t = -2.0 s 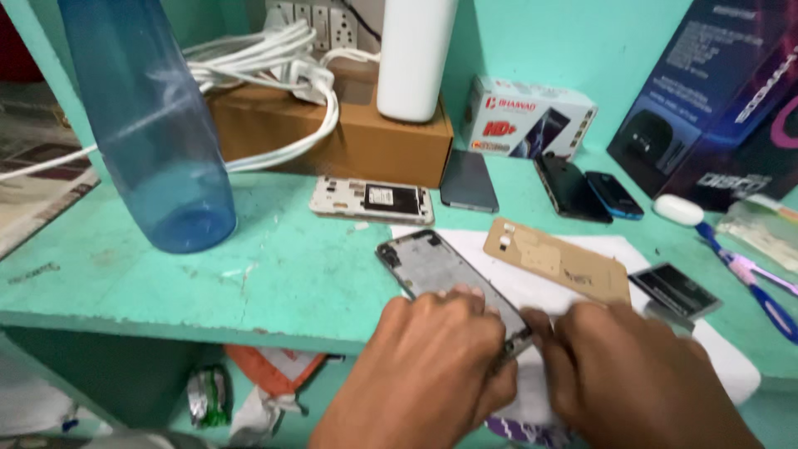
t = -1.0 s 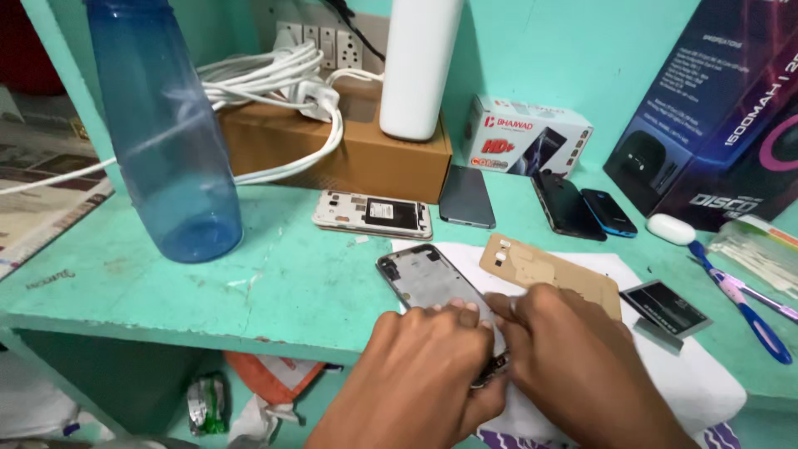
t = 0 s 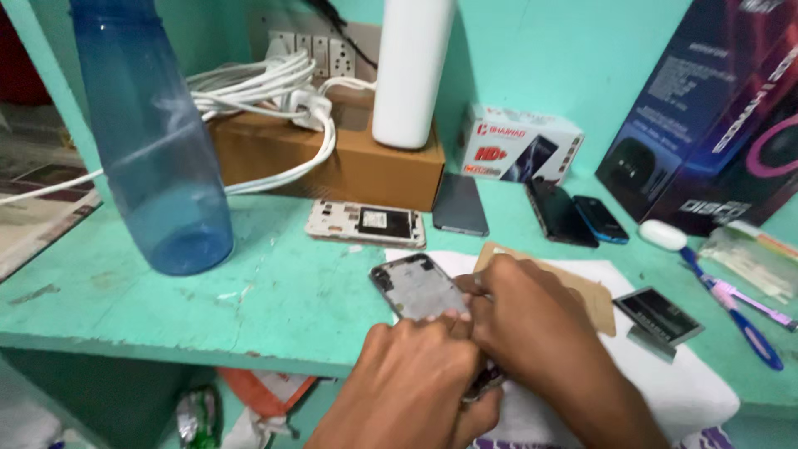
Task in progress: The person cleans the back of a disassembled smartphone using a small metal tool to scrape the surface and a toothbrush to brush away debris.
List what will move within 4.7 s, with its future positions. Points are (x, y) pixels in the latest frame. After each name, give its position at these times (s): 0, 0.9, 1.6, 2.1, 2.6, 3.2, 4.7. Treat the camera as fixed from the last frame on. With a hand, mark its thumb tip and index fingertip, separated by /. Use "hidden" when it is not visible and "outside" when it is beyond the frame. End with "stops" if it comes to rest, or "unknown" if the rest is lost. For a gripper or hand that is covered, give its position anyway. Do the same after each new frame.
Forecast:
disassembled smartphone frame with grey plate: (436, 317) (445, 321) (460, 320) (467, 318) (478, 326) (490, 276) outside
long metal tweezers: hidden (463, 261) (728, 305) (688, 285) stops
small flat metal scraper blade: (651, 342) (651, 342) (651, 342) (663, 333) (654, 326) (644, 334) outside
left hand: (483, 402)/(454, 378) (476, 396)/(459, 369) (512, 355)/(491, 293) (473, 299)/(477, 244) (499, 412)/(511, 281) (519, 304)/(481, 241) (398, 420)/(478, 409)
right hand: (482, 300)/(498, 302) (452, 273)/(456, 266) (742, 265)/(741, 267) (669, 361)/(681, 339) (656, 345)/(662, 341) (647, 354)/(651, 346) outside

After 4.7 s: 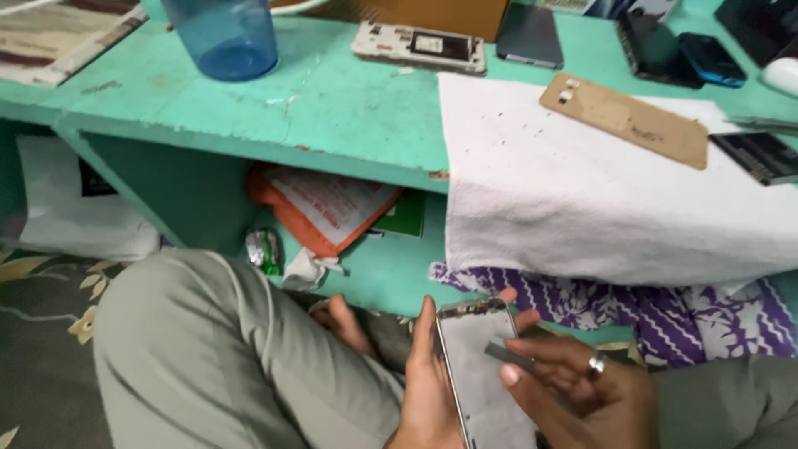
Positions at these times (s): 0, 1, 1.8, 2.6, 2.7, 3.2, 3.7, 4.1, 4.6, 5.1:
disassembled smartphone frame with grey plate: (489, 384) (466, 375) (443, 373) (473, 367) (492, 362) (539, 354) (563, 327) (572, 319) (567, 327) (571, 326)
small flat metal scraper blade: (511, 358) (446, 362) (399, 331) (445, 330) (465, 326) (512, 326) (557, 264) (569, 240) (558, 245) (561, 252)
left hand: (425, 307)/(503, 302) (396, 321)/(430, 303) (391, 328)/(397, 307) (424, 308)/(416, 276) (428, 292)/(431, 264) (482, 252)/(522, 241) (511, 220)/(567, 221) (515, 215)/(553, 210) (507, 216)/(538, 212) (510, 218)/(536, 208)
right hand: (516, 374)/(514, 353) (450, 361)/(451, 355) (425, 339)/(428, 324) (458, 327)/(461, 325) (476, 321)/(478, 323) (509, 323)/(514, 327) (545, 283)/(543, 288) (556, 260)/(559, 266) (552, 266)/(552, 264) (547, 273)/(551, 281)

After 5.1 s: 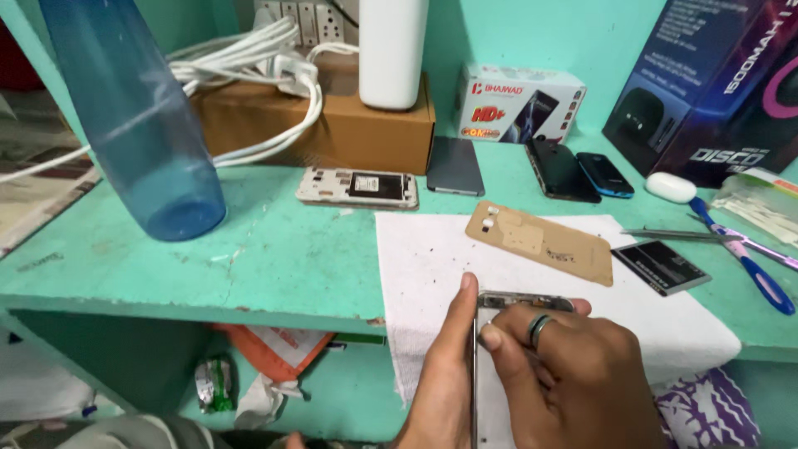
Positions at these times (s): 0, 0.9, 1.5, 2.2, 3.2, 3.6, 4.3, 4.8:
disassembled smartphone frame with grey plate: (524, 387) (520, 384) (520, 366) (506, 285) (494, 250) (492, 251) (488, 249) (487, 242)
small flat metal scraper blade: (486, 334) (484, 331) (485, 330) (486, 225) (475, 200) (467, 209) (459, 191) (453, 207)
left hand: (458, 283)/(487, 266) (459, 278)/(515, 275) (449, 277)/(517, 277) (472, 204)/(526, 242) (431, 191)/(481, 195) (431, 194)/(487, 205) (432, 171)/(493, 186) (430, 161)/(493, 167)
right hand: (496, 336)/(500, 343) (497, 326)/(497, 337) (495, 328)/(499, 331) (492, 220)/(499, 228) (484, 188)/(484, 197) (483, 209)/(487, 211) (472, 195)/(471, 192) (461, 218)/(455, 205)

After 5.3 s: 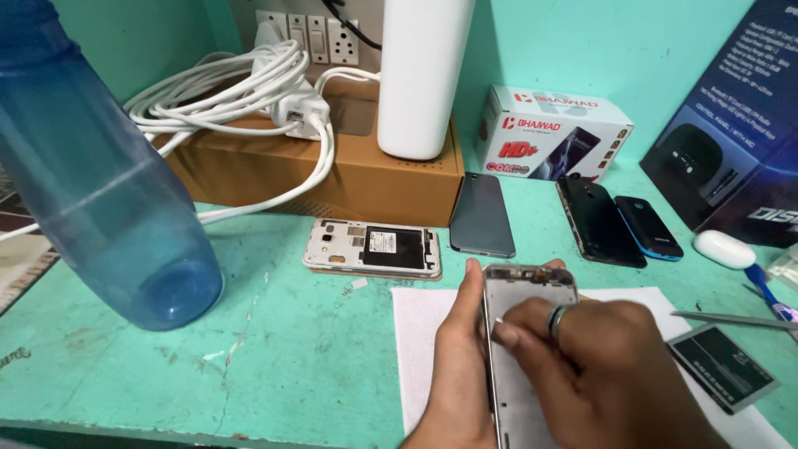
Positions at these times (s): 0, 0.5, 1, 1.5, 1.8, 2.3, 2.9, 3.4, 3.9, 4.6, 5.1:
small flat metal scraper blade: (500, 331) (498, 339) (502, 340) (489, 335) (490, 320) (487, 287) (494, 326) (500, 328) (509, 321) (500, 304) (503, 322)
left hand: (469, 266)/(545, 274) (464, 266)/(533, 274) (467, 258)/(551, 273) (458, 257)/(549, 277) (460, 259)/(526, 270) (466, 261)/(532, 274) (466, 259)/(531, 268) (471, 258)/(529, 273) (478, 263)/(536, 271) (479, 261)/(539, 272) (482, 265)/(555, 272)
right hand: (509, 337)/(508, 337) (504, 335)/(511, 348) (506, 328)/(515, 343) (499, 334)/(509, 345) (504, 319)/(511, 333) (501, 290)/(514, 306) (498, 317)/(508, 329) (505, 324)/(516, 335) (516, 326)/(516, 330) (517, 305)/(526, 324) (515, 322)/(515, 318)

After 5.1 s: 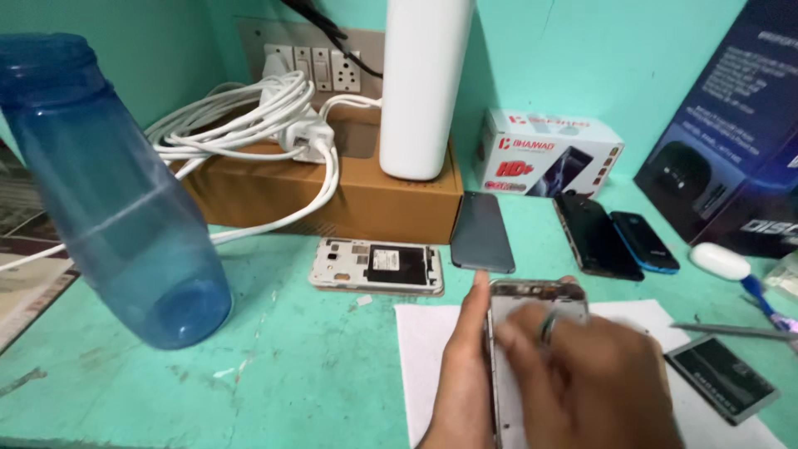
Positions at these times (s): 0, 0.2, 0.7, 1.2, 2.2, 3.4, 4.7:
small flat metal scraper blade: (500, 334) (501, 340) (567, 308) (546, 306) (503, 298) (499, 356) (495, 326)
left hand: (479, 279)/(548, 285) (476, 282)/(542, 286) (470, 278)/(519, 281) (468, 279)/(531, 284) (466, 279)/(524, 293) (470, 278)/(540, 282) (458, 277)/(513, 278)
right hand: (510, 333)/(510, 330) (514, 341)/(518, 347) (577, 312)/(569, 303) (568, 323)/(568, 288) (521, 308)/(523, 301) (512, 372)/(516, 358) (510, 335)/(511, 323)

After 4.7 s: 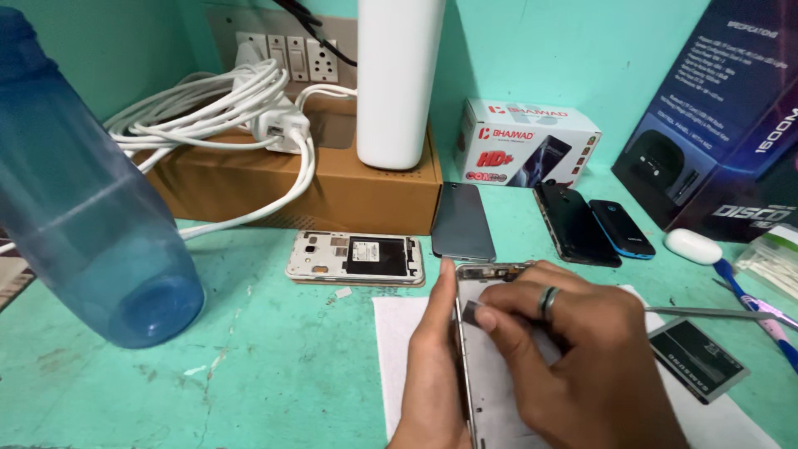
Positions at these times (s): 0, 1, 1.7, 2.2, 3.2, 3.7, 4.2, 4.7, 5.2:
disassembled smartphone frame with grey plate: (516, 368) (516, 368) (506, 366) (504, 364) (508, 370) (509, 371) (505, 371) (503, 370) (493, 367)
small flat metal scraper blade: (474, 314) (475, 308) (470, 347) (464, 344) (468, 323) (467, 322) (465, 321) (460, 327) (454, 351)
right hand: (489, 323)/(490, 311) (493, 317)/(490, 304) (481, 350)/(486, 341) (487, 351)/(488, 343) (489, 331)/(487, 320) (486, 330)/(487, 322) (483, 332)/(486, 325) (477, 334)/(474, 323) (473, 352)/(477, 342)

